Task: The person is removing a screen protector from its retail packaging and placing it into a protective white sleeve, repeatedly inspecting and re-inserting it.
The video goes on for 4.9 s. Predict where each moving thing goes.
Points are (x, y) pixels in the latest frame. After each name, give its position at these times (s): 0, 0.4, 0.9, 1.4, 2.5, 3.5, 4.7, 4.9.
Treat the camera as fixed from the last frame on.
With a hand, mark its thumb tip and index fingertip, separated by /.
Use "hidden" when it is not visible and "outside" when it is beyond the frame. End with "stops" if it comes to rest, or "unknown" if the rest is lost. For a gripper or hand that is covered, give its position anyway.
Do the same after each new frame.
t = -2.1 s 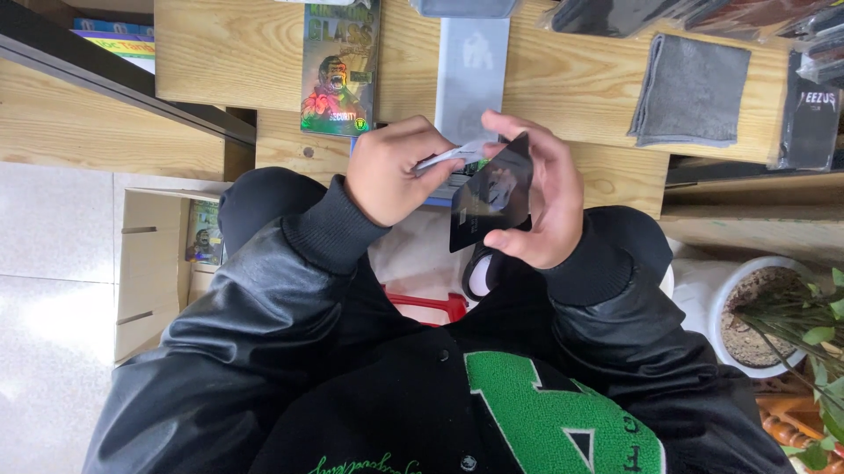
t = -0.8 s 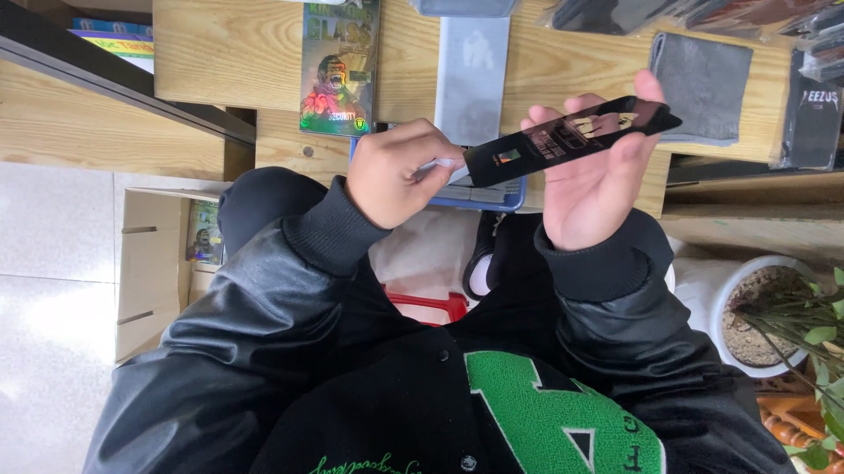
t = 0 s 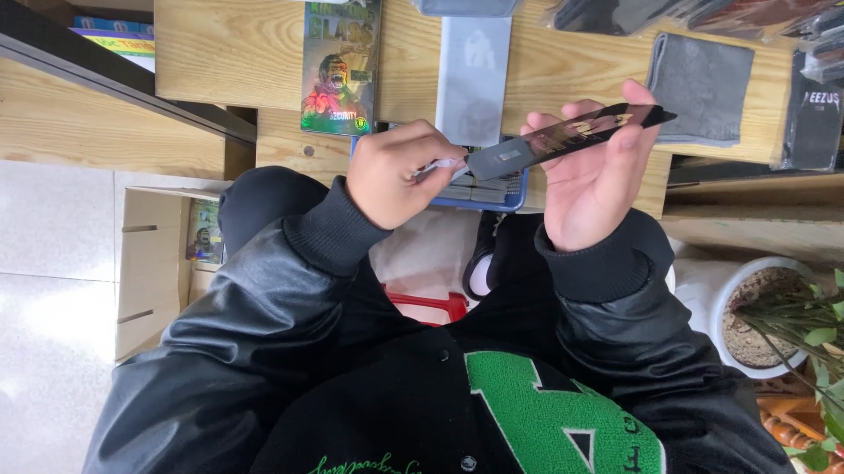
black screen protector: (564, 138) (562, 136) (549, 139) (568, 134) (536, 142) hidden hidden hidden
white protective sleeve: (442, 167) (447, 171) (459, 171) (463, 164) (453, 176) (442, 190) (460, 182) (460, 179)
left hand: (458, 158)/(461, 158) (449, 161)/(465, 161) (464, 166)/(466, 160) (459, 158)/(464, 154) (466, 163)/(474, 156) (461, 144)/(456, 125) (478, 175)/(472, 167) (478, 173)/(471, 172)
right hand: (631, 129)/(622, 92) (606, 124)/(620, 93) (571, 135)/(621, 101) (595, 124)/(647, 91) (545, 141)/(600, 101) (471, 166)/(460, 150) (499, 152)/(506, 148) (509, 147)/(514, 141)

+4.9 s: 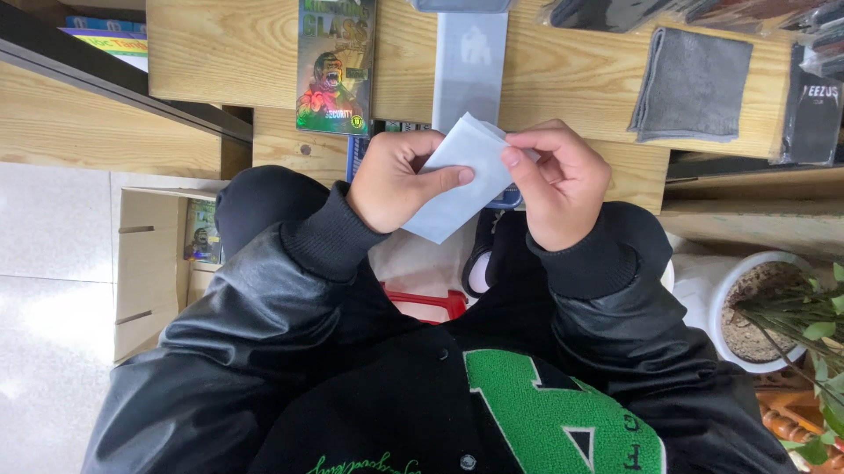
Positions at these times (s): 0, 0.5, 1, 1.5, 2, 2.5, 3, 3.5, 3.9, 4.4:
white protective sleeve: (458, 178) (449, 156) (450, 149) (474, 186) (485, 195) (448, 139) (457, 170) (456, 174) (433, 135) (458, 166)
left hand: (475, 172)/(468, 171) (408, 111)/(425, 143) (445, 141)/(439, 147) (477, 177)/(467, 178) (484, 229)/(523, 159) (400, 121)/(487, 140) (428, 137)/(490, 149) (435, 148)/(488, 166) (391, 131)/(477, 138) (439, 155)/(483, 139)
right hand: (506, 146)/(511, 139) (423, 220)/(421, 227) (427, 216)/(434, 242) (523, 141)/(523, 176) (555, 120)/(546, 138) (423, 264)/(404, 239) (437, 224)/(427, 168) (460, 195)/(486, 119) (412, 255)/(386, 223) (425, 237)/(434, 158)

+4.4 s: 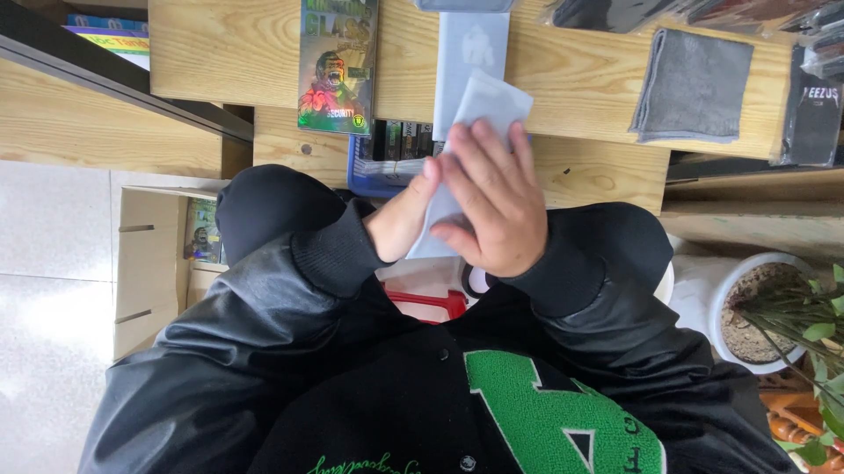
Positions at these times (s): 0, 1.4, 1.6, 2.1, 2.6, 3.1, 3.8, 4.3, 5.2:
white protective sleeve: (462, 165) (455, 158) (459, 163) (470, 163) (440, 133) (431, 116) (344, 57) (341, 46) (338, 53)
left hand: (443, 153)/(487, 138) (430, 144)/(471, 105) (456, 168)/(474, 108) (462, 175)/(480, 129) (414, 106)/(429, 117) (425, 126)/(417, 96) (334, 68)/(331, 30) (368, 67)/(317, 36) (464, 137)/(460, 94)
right hand: (428, 236)/(438, 156) (439, 216)/(437, 149) (454, 190)/(463, 119) (517, 122)/(525, 87) (436, 195)/(437, 225) (446, 183)/(445, 211) (442, 194)/(442, 196) (485, 103)/(502, 105) (467, 96)/(507, 25)

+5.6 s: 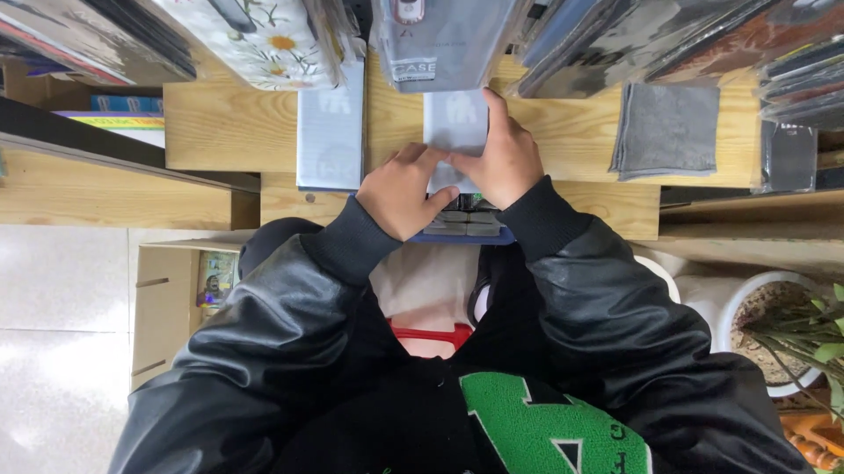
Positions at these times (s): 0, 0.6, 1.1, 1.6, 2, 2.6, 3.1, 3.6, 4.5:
white protective sleeve: (456, 129) (456, 129) (469, 128) (486, 125) (426, 169) (420, 193) (427, 209) (421, 203) (413, 199)
black screen protector: hidden hidden hidden hidden hidden hidden hidden (419, 134) (414, 111)
left hand: (453, 188)/(445, 155) (454, 190)/(447, 159) (449, 184)/(440, 151) (454, 183)/(440, 143) (431, 136)/(420, 120) (431, 158)/(459, 167) (428, 200)/(469, 181) (406, 178)/(466, 180) (409, 181)/(447, 168)
right hand: (438, 155)/(485, 92) (457, 150)/(492, 104) (484, 134)/(491, 143) (510, 121)/(507, 141) (458, 169)/(457, 176) (417, 242)/(417, 260) (420, 265)/(432, 271) (417, 260)/(430, 266) (438, 253)/(450, 237)

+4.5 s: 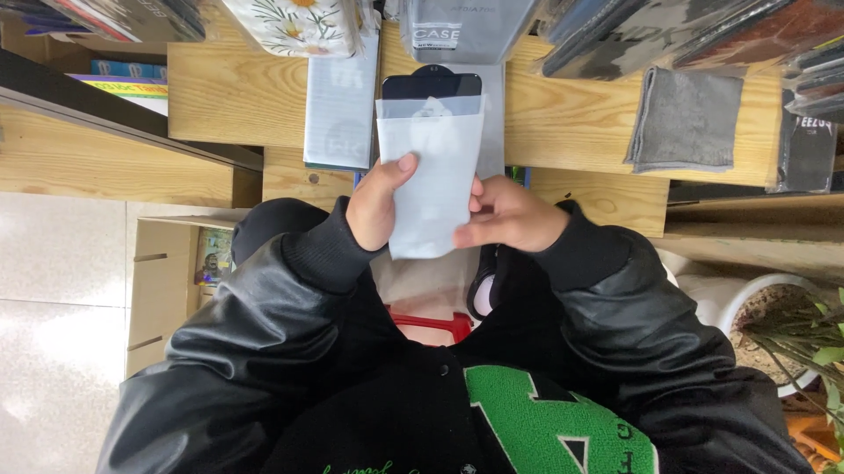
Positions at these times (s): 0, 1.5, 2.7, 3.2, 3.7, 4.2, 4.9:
white protective sleeve: (429, 178) (475, 286) (463, 151) (407, 104) (411, 109) (420, 129) (417, 114)
black screen protector: (433, 87) (579, 156) (459, 237) (422, 193) (422, 198) (435, 215) (424, 198)
left hand: (424, 161)/(462, 150) (478, 268)/(523, 284) (429, 169)/(502, 200) (369, 127)/(455, 146) (374, 129)/(451, 141) (403, 146)/(473, 166) (377, 133)/(458, 165)
right hand: (449, 238)/(462, 221) (691, 117)/(616, 75) (508, 175)/(467, 139) (440, 312)/(401, 252) (432, 307)/(392, 245) (462, 255)/(428, 177) (434, 328)/(389, 260)

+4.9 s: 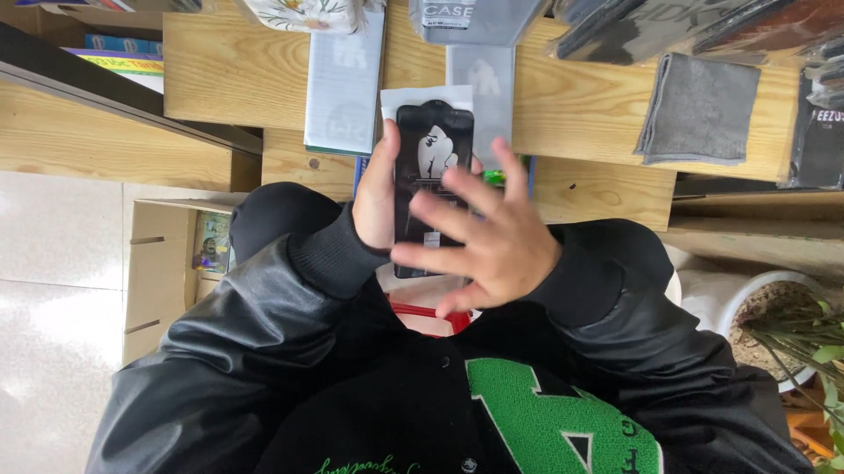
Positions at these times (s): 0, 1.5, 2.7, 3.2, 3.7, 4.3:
white protective sleeve: (426, 99) (443, 117) (437, 132) (445, 115) (434, 115) (410, 99)
black screen protector: (431, 188) (441, 204) (441, 217) (446, 204) (436, 217) (409, 199)
left hand: (384, 119)/(467, 154) (405, 134)/(478, 143) (415, 146)/(480, 130) (403, 135)/(486, 162) (399, 126)/(463, 137) (372, 103)/(425, 103)
right hand: (439, 322)/(393, 251) (474, 234)/(462, 140) (454, 259)/(426, 180) (499, 218)/(506, 112) (485, 241)/(482, 134) (474, 306)/(434, 208)

